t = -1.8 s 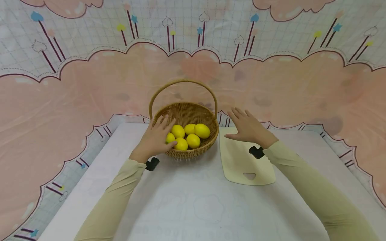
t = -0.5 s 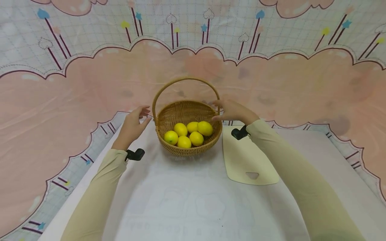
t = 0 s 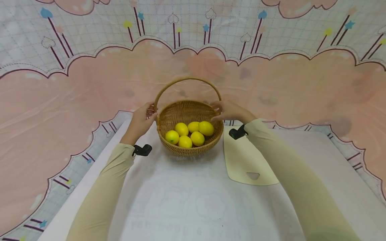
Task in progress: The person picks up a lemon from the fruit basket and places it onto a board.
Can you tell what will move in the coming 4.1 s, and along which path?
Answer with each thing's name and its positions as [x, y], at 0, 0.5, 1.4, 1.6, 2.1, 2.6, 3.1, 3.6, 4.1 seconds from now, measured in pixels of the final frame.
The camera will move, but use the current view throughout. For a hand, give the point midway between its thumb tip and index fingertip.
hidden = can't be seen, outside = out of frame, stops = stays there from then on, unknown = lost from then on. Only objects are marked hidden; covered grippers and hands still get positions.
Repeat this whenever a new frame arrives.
right hand: [206, 113] [194, 119] [169, 132] [168, 132] [169, 135] [167, 137] stops

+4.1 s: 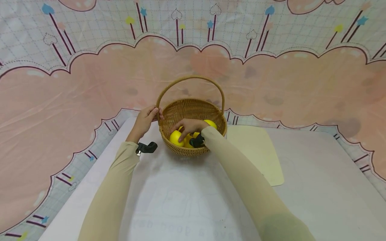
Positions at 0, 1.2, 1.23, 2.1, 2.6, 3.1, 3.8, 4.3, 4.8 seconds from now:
yellow lemon: [177, 138] [178, 137] [178, 137] [177, 134] [176, 132] [178, 122] [185, 114] [198, 116] [223, 117]
left hand: [156, 111] [162, 103] [162, 103] [163, 108] stops
right hand: [170, 137] [172, 136] [172, 136] [172, 132] [172, 129] [174, 120] [181, 113] [196, 114] [220, 116]

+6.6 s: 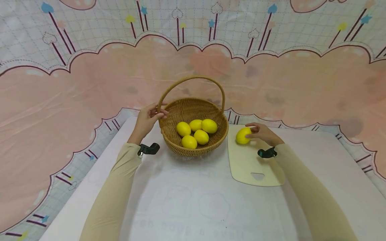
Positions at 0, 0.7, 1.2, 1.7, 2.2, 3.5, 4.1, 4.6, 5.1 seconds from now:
right hand: [242, 131] [235, 128] [235, 131] [234, 130] [233, 129] [240, 132] [236, 131] stops

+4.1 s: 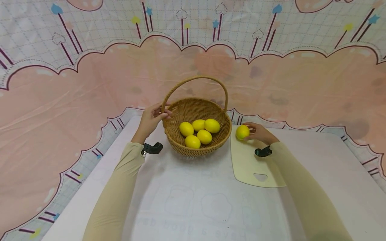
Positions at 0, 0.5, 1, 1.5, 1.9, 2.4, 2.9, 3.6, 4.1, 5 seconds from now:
yellow lemon: [242, 133] [241, 132] [240, 132] [240, 132] [239, 132] [243, 132] [246, 133] [243, 132] [232, 127] [233, 126]
right hand: [239, 131] [238, 131] [237, 131] [236, 131] [235, 130] [239, 131] [243, 132] [241, 132] [232, 129] [221, 125]

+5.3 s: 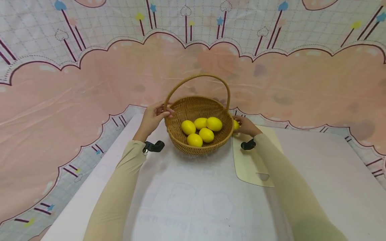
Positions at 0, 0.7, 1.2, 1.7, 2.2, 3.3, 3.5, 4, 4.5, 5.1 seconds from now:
yellow lemon: [235, 125] [249, 133] [252, 133] [255, 132] [255, 132] [247, 133] stops
right hand: [227, 125] [244, 131] [247, 132] [250, 131] [252, 132] [240, 129] stops

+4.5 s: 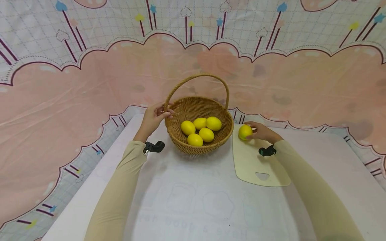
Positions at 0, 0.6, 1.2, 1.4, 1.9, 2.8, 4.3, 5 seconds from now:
yellow lemon: [213, 123] [213, 123] [213, 123] [213, 123] [213, 123] [213, 123] [209, 126] [205, 124]
right hand: [240, 130] [241, 131] [247, 126] [250, 122] [242, 111] [209, 114] [203, 123] [200, 122]

